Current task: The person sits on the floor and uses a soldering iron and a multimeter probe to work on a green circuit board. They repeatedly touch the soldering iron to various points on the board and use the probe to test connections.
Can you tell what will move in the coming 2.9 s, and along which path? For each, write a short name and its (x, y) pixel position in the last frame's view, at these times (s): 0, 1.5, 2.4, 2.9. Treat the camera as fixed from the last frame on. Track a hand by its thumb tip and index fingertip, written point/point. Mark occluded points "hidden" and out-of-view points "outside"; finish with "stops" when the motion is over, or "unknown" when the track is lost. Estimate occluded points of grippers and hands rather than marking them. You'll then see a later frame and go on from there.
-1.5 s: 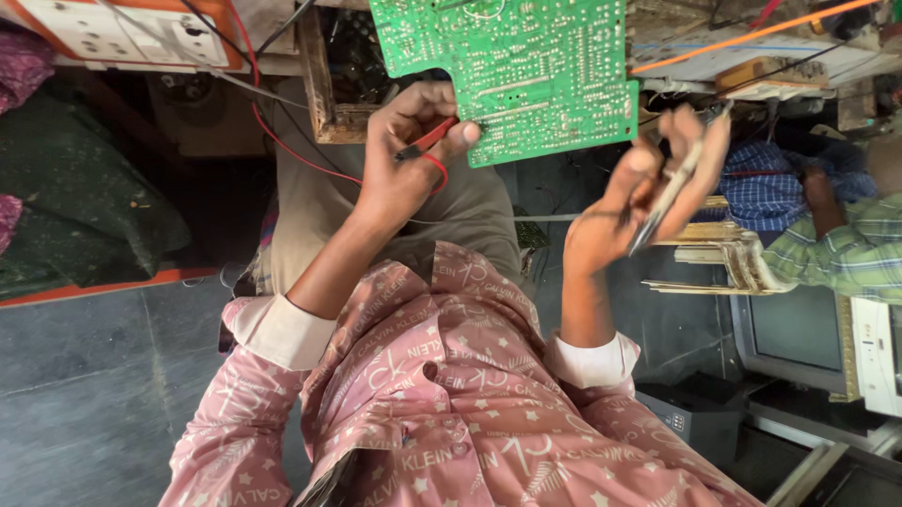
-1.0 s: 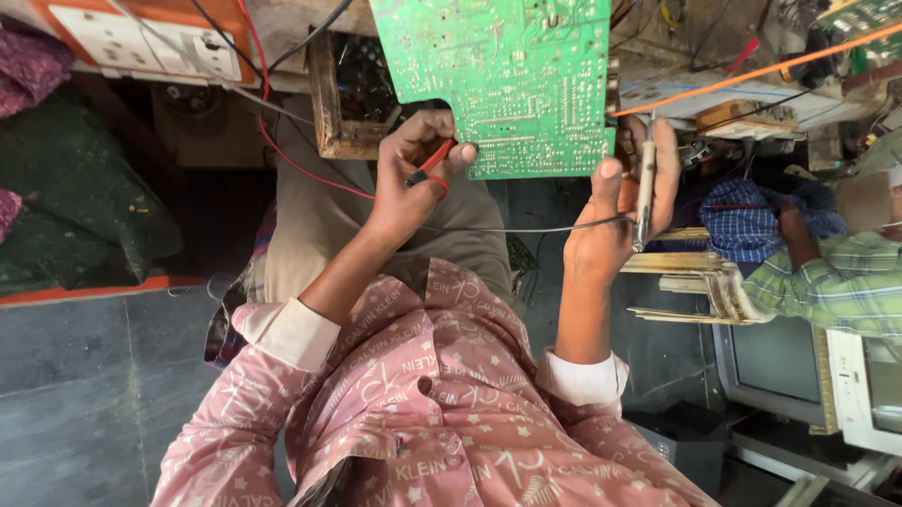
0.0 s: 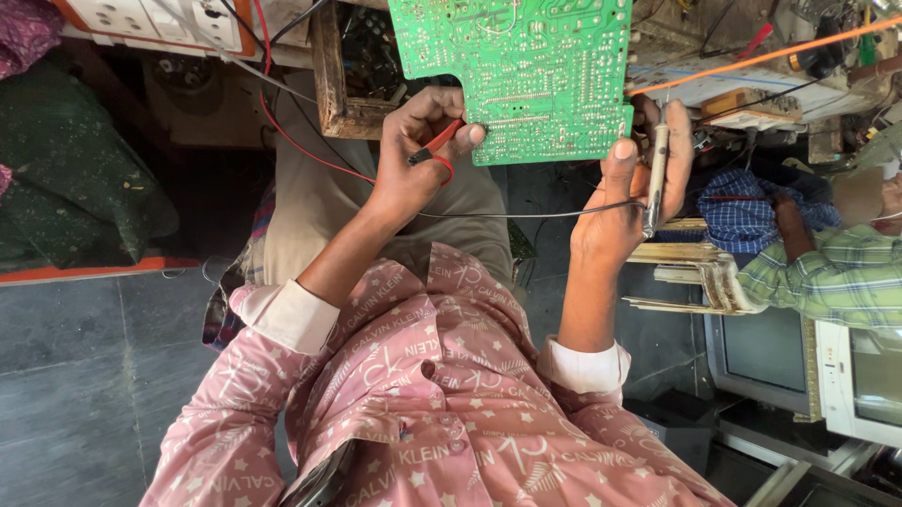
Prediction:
green circuit board: (524, 59) (525, 69) (536, 75) (487, 55)
red multimeter probe: (438, 141) (434, 144) (461, 161) (438, 159)
black and beige multimeter probe: hidden (652, 176) (667, 163) (709, 167)
left hand: (480, 128)/(471, 118) (477, 133)/(472, 120) (479, 155)/(474, 127) (480, 155)/(460, 144)

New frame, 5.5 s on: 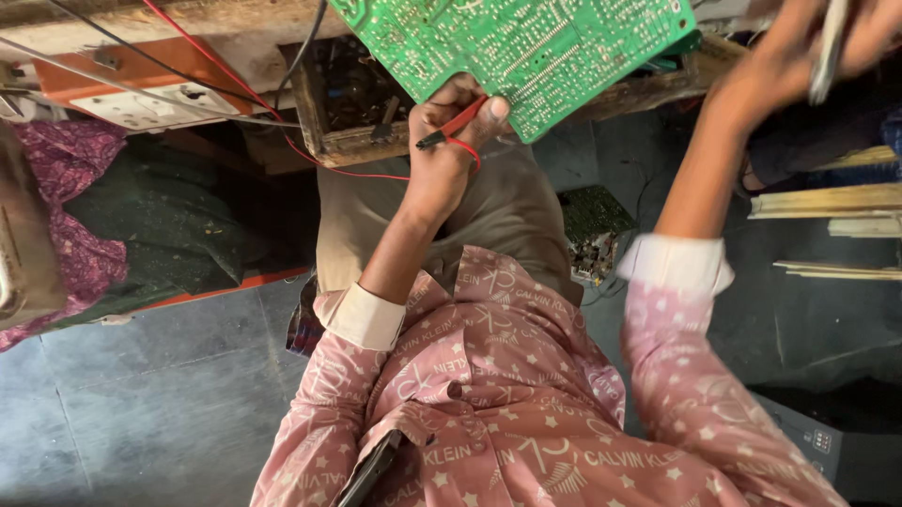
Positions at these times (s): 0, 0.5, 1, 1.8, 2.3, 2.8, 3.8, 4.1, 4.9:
green circuit board: (500, 31) (489, 44) (484, 50) (482, 59) (482, 53) stops
black and beige multimeter probe: (830, 42) (562, 138) (535, 122) (569, 130) (585, 116) (600, 110) (569, 118) (543, 131) (551, 131)
right hand: outside (554, 123)/(562, 99) (527, 125)/(511, 96) (549, 121)/(570, 93) (565, 118)/(582, 82) (579, 112)/(593, 78) (545, 111)/(564, 92) (520, 127)/(528, 120) (530, 119)/(537, 109)

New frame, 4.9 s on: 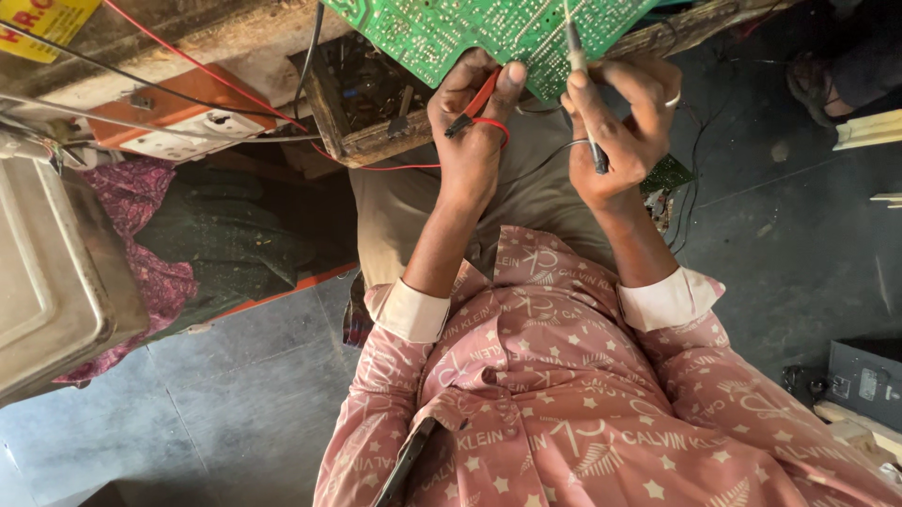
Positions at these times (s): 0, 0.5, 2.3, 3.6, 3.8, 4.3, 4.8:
green circuit board: (493, 20) (494, 18) outside outside outside (510, 16) (508, 34)
red multimeter probe: (476, 100) (476, 100) (479, 77) (485, 80) stops
black and beige multimeter probe: (585, 96) (565, 98) hidden hidden hidden hidden hidden
soldering iron with black handle: hidden hidden hidden (688, 67) (690, 73) (669, 82) (660, 76)
left hand: (518, 70)/(508, 81) (518, 69)/(506, 85) (515, 50)/(503, 81) (510, 68)/(497, 61) (513, 63)/(498, 63) (516, 80)/(497, 62) (516, 63)/(507, 57)
right hand: (560, 86)/(566, 75) (556, 101)/(530, 82) outside (723, 100)/(714, 80) (722, 109)/(728, 72) (682, 138)/(712, 101) (667, 130)/(700, 93)

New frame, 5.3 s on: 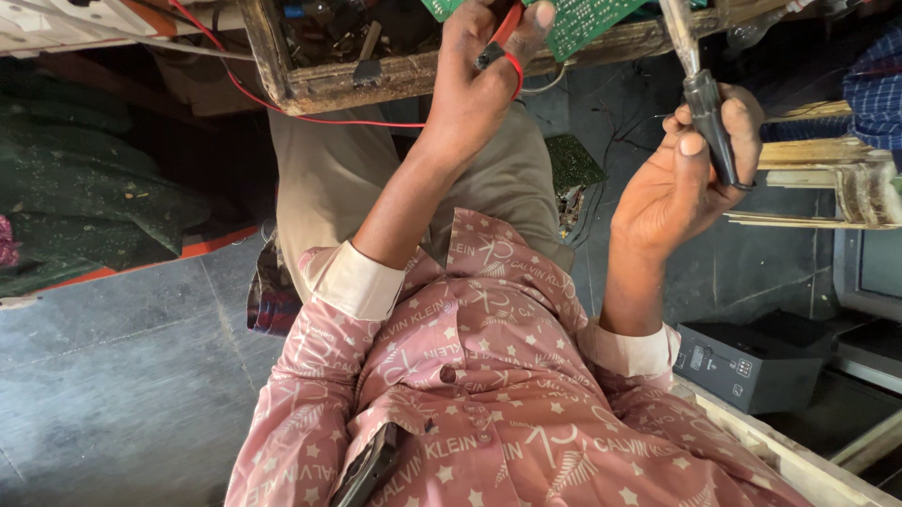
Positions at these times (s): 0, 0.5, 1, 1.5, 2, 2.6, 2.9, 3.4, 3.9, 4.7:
green circuit board: (550, 7) (568, 25) (569, 24) outside outside outside outside outside outside outside
left hand: (535, 28)/(519, 20) (529, 40)/(525, 17) (526, 41)/(521, 17) (537, 31)/outside (537, 30)/(516, 24) (535, 27)/(522, 18) (535, 27)/(514, 17) (555, 16)/(527, 49) (540, 24)/(520, 41) (542, 23)/(526, 33)
right hand: (690, 141)/(735, 110) (688, 139)/(732, 104) (686, 146)/(735, 113) (684, 143)/(731, 117) (683, 144)/(728, 128) (694, 145)/(733, 129) (697, 142)/(743, 115) (697, 144)/(742, 117) (693, 145)/(738, 121) (691, 143)/(733, 117)

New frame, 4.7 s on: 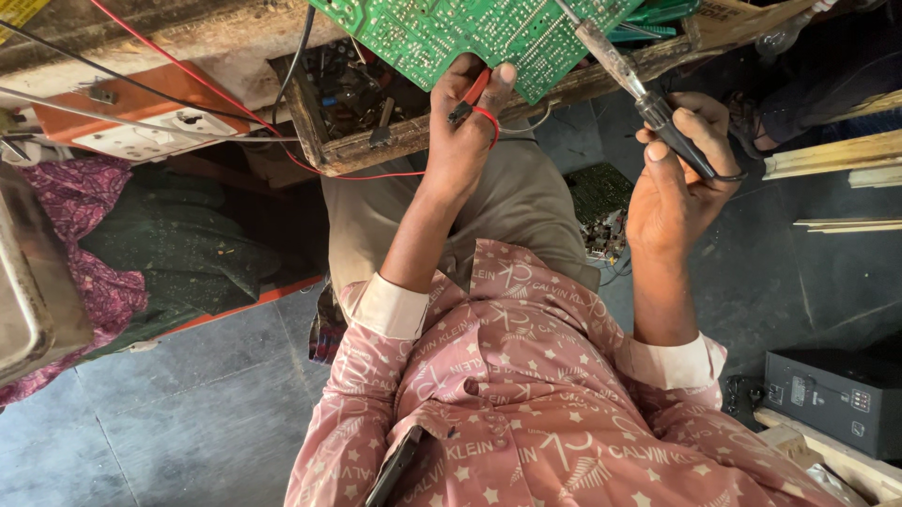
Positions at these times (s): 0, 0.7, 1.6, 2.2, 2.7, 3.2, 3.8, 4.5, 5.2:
left hand: (505, 73)/(500, 82) (504, 77)/(492, 80) (503, 73)/(490, 95) (501, 74)/(484, 101) (502, 70)/(488, 97) (504, 74)/(491, 96) (504, 78)/(487, 108) (501, 81)/(488, 95) (497, 82)/(481, 97)

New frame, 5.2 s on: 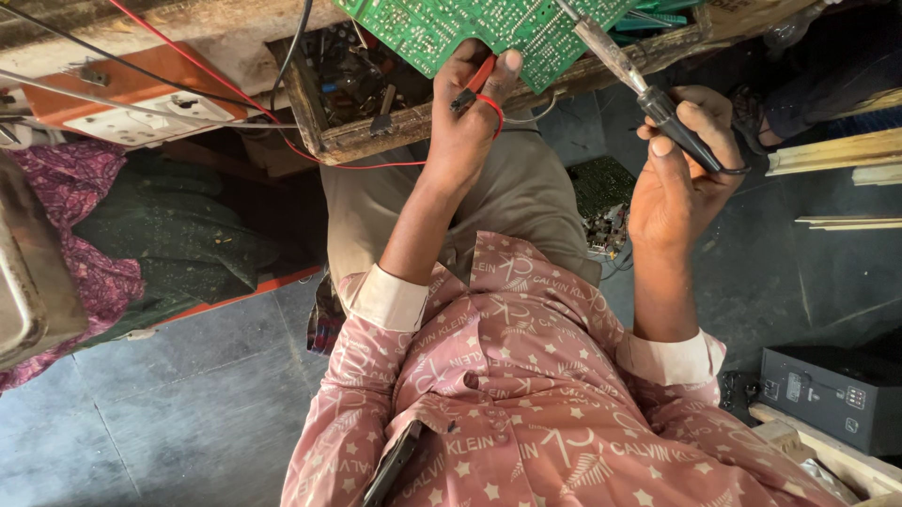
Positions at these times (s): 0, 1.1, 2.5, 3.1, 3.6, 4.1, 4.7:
soldering iron with black handle: (645, 90) (643, 93) (641, 96) (642, 97) (673, 83) (668, 77) (663, 101)
left hand: (503, 67)/(486, 83) (510, 63)/(479, 97) (512, 61)/(489, 100) (511, 61)/(481, 100) (509, 61)/(495, 86) (514, 60)/(506, 86) (512, 65)/(499, 87)
right hand: (653, 141)/(678, 118) (654, 144)/(677, 121) (649, 148)/(674, 125) (654, 148)/(681, 125) (681, 136)/(718, 105) (676, 128)/(711, 100) (687, 150)/(714, 118)

